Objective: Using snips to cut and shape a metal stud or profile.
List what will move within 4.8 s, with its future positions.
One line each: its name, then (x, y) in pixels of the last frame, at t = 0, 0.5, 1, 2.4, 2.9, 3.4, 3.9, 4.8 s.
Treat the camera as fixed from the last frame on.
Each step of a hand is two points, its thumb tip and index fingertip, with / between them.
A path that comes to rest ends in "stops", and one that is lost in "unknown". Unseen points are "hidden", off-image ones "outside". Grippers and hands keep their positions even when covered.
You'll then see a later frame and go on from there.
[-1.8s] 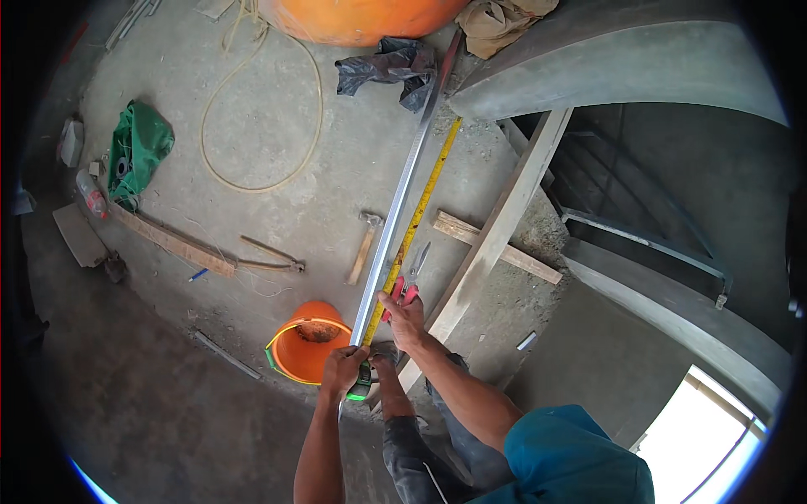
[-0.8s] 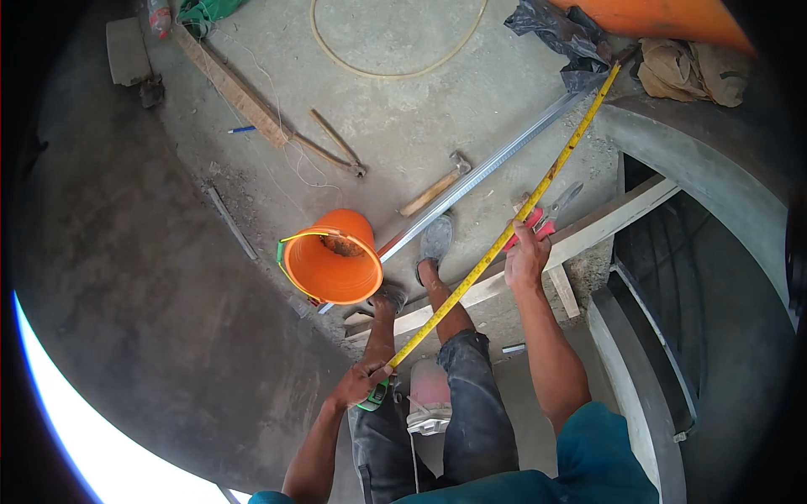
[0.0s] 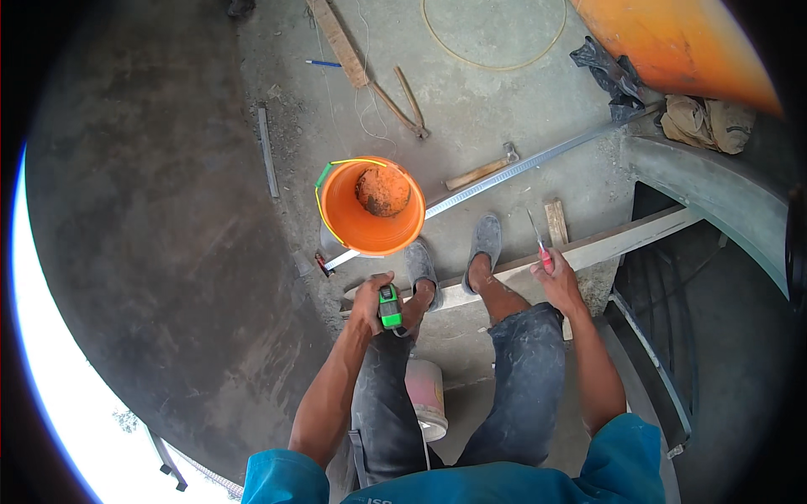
long silver metal stud: (494, 179) (494, 179) (454, 194) (47, 145) (487, 115) (462, 118) (443, 121) (448, 139)
green tape measure with yellow blade: (390, 309) (310, 245) (301, 188) (515, 275) (512, 223) (491, 200) stops
red-handled snips: (542, 249) (484, 205) (472, 198) (187, 483) (581, 261) (544, 232) (541, 187) (541, 187)
orange plastic bucket: (372, 205) (357, 193) (279, 131) stops
left hand: (390, 273)/(393, 279) (320, 220)/(322, 225) (288, 164)/(297, 170) (570, 271)/(558, 229) (526, 195)/(526, 190) (496, 172)/(489, 176) (491, 179)/(489, 182) (404, 115)/(413, 112)
right hand: (534, 267)/(543, 257) (501, 205)/(494, 193) (490, 194)/(479, 186) (231, 389)/(172, 407) (569, 275)/(582, 248) (533, 231)/(544, 223) (494, 210)/(501, 186) (550, 296)/(546, 281)

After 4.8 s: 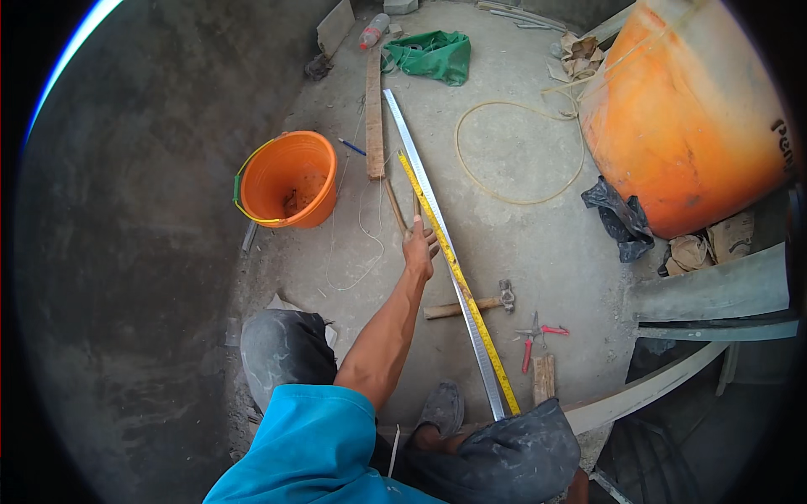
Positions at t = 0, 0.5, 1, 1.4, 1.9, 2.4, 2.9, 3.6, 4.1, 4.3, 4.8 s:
long silver metal stud: (451, 262) (462, 265) (468, 264) (472, 277) (488, 311) (493, 335) stops
green tape measure with yellow blade: (485, 340) (486, 328) (497, 327) (502, 355) (543, 476) (550, 494) (526, 445) (490, 426) (512, 444) stops
left hand: (416, 216)/(424, 224) (488, 351)/(476, 345) (500, 348)/(484, 345) (496, 353)/(482, 350) (480, 306)/(493, 308) (486, 297)/(491, 302) (486, 306)/(490, 310) (490, 314)/(491, 315) (485, 321)/(483, 312) (489, 324)/(490, 319) (498, 377)/(504, 368)
right hand: (526, 471)/(523, 454) (470, 309)/(471, 307) (485, 307)/(482, 306) (490, 336)/(490, 331) (528, 486)/(537, 466) (527, 503)/(544, 484) (511, 452)/(539, 430) (480, 428)/(508, 411) (503, 452)/(521, 430) (504, 456)/(520, 434) (503, 455)/(516, 434)

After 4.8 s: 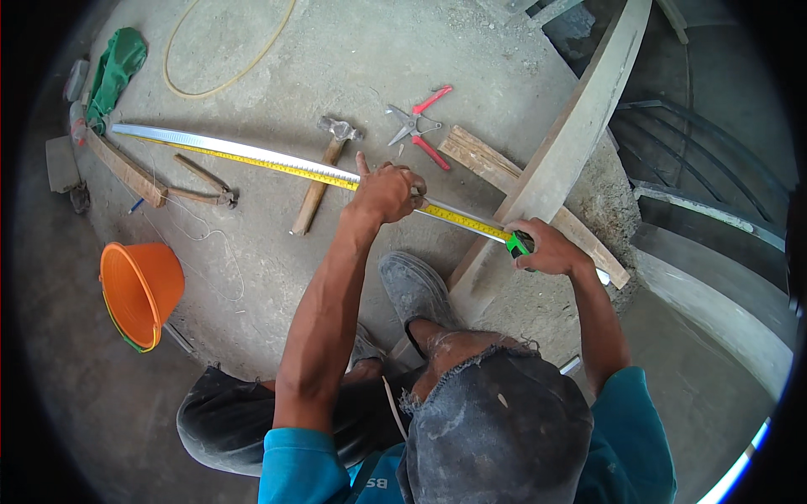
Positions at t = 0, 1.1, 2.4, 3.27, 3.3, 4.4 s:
green tape measure with yellow blade: (520, 244) (494, 258) (484, 251) stops
red-handled snips: (420, 125) (420, 125) (449, 277) (441, 267) stops
right hand: (517, 266)/(509, 230) (456, 163)/(465, 130) (434, 289)/(435, 294) (428, 272)/(431, 275) (427, 272)/(431, 273) (425, 263)/(428, 272)

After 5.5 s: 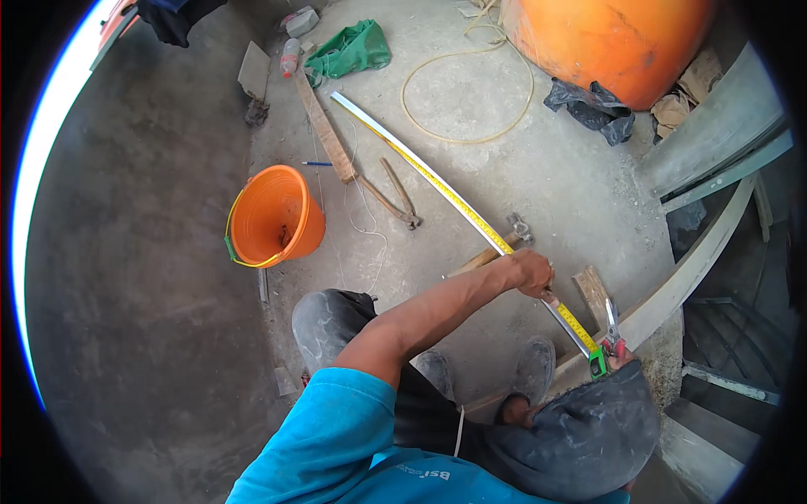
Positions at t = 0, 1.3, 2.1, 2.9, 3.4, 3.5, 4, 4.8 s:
long silver metal stud: (485, 231) (526, 282) (601, 305) (613, 305) (617, 307) (619, 308) (623, 305) (633, 285)
green tape measure with yellow blade: (598, 363) (457, 331) hidden hidden hidden hidden hidden hidden
red-handled snips: (613, 335) (538, 329) (574, 370) (596, 361) (596, 360) (596, 360) (597, 354) (621, 344)
left hand: (554, 304)/(539, 285) (472, 335)/(472, 318) (585, 319)/(580, 306) (598, 314)/(612, 297) (601, 306)/(617, 299) (600, 305)/(617, 299) (607, 299)/(622, 293) (615, 286)/(630, 276)
right hand: (607, 361)/(600, 351) (524, 342)/(526, 331) (562, 375)/(571, 370) (584, 365)/(587, 366) (589, 360)/(587, 363) (590, 360)/(587, 364) (589, 355)/(591, 357) (610, 350)/(614, 349)

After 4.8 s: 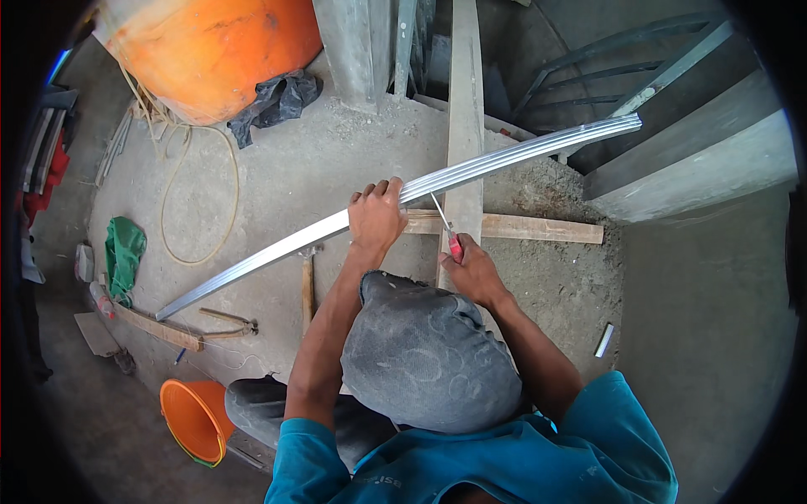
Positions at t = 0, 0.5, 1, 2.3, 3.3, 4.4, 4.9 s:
long silver metal stud: (401, 194) (407, 204) (406, 207) (415, 199) (406, 185) (406, 180) (385, 167)
left hand: (394, 209)/(394, 190) (398, 215)/(399, 201) (400, 212)/(404, 198) (401, 215)/(403, 196) (394, 187)/(397, 177) (393, 183)/(400, 173) (386, 187)/(386, 161)
right hand: (443, 255)/(455, 244) (442, 259)/(453, 254) (439, 251)/(452, 252) (442, 253)/(453, 241) (442, 257)/(456, 251) (444, 248)/(456, 249) (434, 248)/(448, 227)

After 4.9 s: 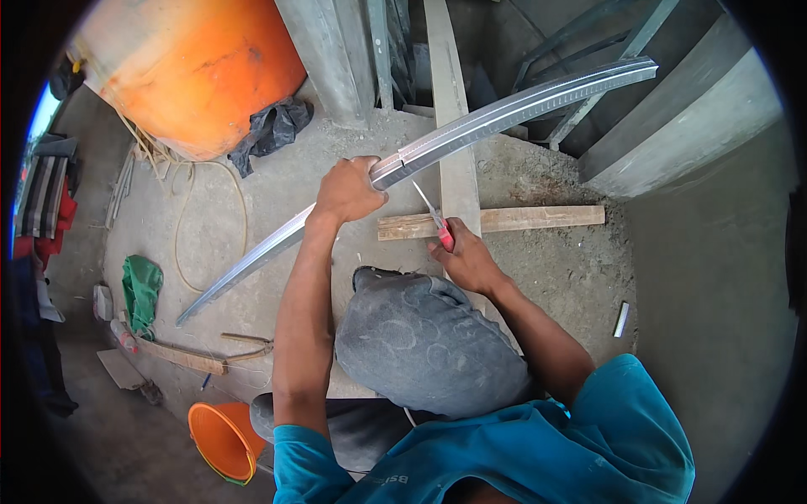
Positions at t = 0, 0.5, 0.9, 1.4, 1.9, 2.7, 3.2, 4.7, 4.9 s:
long silver metal stud: (376, 176) (382, 179) (383, 184) (387, 187) (389, 193) (387, 186) (381, 183) (452, 246) (467, 259)
red-handled snips: (440, 227) (443, 221) (441, 225) (439, 226) (441, 228) (436, 228) (426, 242) (491, 279) (501, 291)
left hand: (380, 195)/(377, 171) (386, 197)/(381, 168) (381, 202)/(385, 183) (383, 204)/(382, 181) (386, 208)/(389, 192) (379, 204)/(382, 183) (377, 199)/(374, 182) (446, 261)/(445, 236) (462, 273)/(462, 249)
right hand: (432, 246)/(445, 226) (436, 241)/(451, 222) (435, 246)/(449, 225) (435, 248)/(449, 226) (441, 253)/(454, 229) (437, 245)/(452, 234) (428, 265)/(436, 247) (484, 293)/(495, 288) (493, 303)/(503, 301)

